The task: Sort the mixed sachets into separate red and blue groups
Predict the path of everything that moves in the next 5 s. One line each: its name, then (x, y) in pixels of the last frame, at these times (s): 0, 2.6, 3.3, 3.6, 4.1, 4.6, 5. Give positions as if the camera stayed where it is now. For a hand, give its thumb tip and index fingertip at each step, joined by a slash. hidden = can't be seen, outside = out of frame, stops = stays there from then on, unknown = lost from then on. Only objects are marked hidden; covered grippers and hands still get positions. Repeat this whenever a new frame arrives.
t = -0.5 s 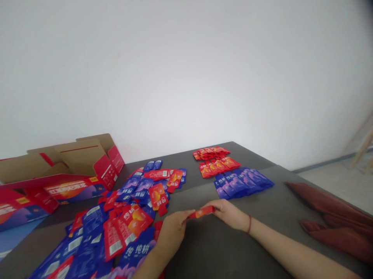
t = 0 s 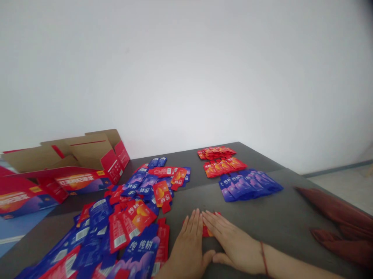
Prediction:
red sachet: (163, 194) (162, 191) (190, 193) (201, 204) (197, 225) (203, 223) (202, 220)
left hand: (211, 253)/(204, 217) (169, 207)/(162, 195) (183, 195)/(188, 194) (193, 196)/(194, 204) (200, 253)/(197, 223) (197, 231)/(199, 221) (194, 222)/(195, 220)
right hand: (215, 263)/(202, 220) (217, 167)/(217, 162) (190, 194)/(187, 195) (201, 196)/(200, 198) (206, 250)/(195, 218) (213, 245)/(199, 220) (208, 220)/(209, 213)

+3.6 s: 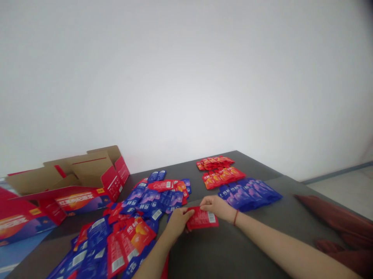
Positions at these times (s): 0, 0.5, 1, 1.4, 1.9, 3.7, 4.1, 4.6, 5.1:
red sachet: (202, 218) (198, 241) (205, 239) (204, 236) (211, 179) (209, 183) stops
left hand: (193, 210)/(195, 218) (202, 274)/(199, 240) (199, 249)/(201, 237) (195, 238)/(196, 236) (204, 178)/(207, 172) (207, 166)/(202, 161) (209, 167)/(203, 162) stops
right hand: (202, 209)/(200, 211) (209, 269)/(195, 233) (215, 264)/(200, 236) (209, 235)/(210, 227) (219, 174)/(212, 171) (225, 156)/(225, 155) (219, 160)/(220, 159) (219, 159)/(220, 159) (218, 161)/(217, 159)

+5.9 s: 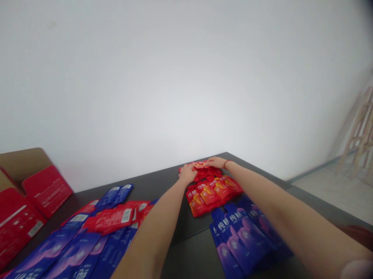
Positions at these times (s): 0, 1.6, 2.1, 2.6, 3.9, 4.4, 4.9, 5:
red sachet: (146, 212) (146, 212) (148, 217) (151, 222) (183, 278) outside outside outside
left hand: (195, 171)/(194, 164) (203, 172)/(200, 168) (187, 174)/(187, 170) (157, 236)/(153, 218) outside/(178, 265) outside outside outside

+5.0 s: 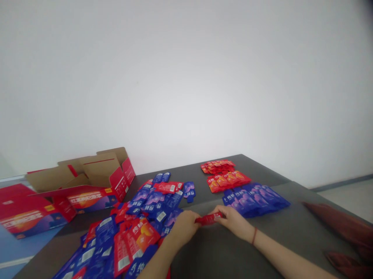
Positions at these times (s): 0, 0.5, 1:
red sachet: (209, 219) (207, 228) (208, 225)
left hand: (199, 225)/(202, 228) (213, 246)/(204, 219) (216, 245)/(206, 221)
right hand: (215, 220)/(211, 220) (214, 241)/(202, 219) (220, 238)/(208, 219)

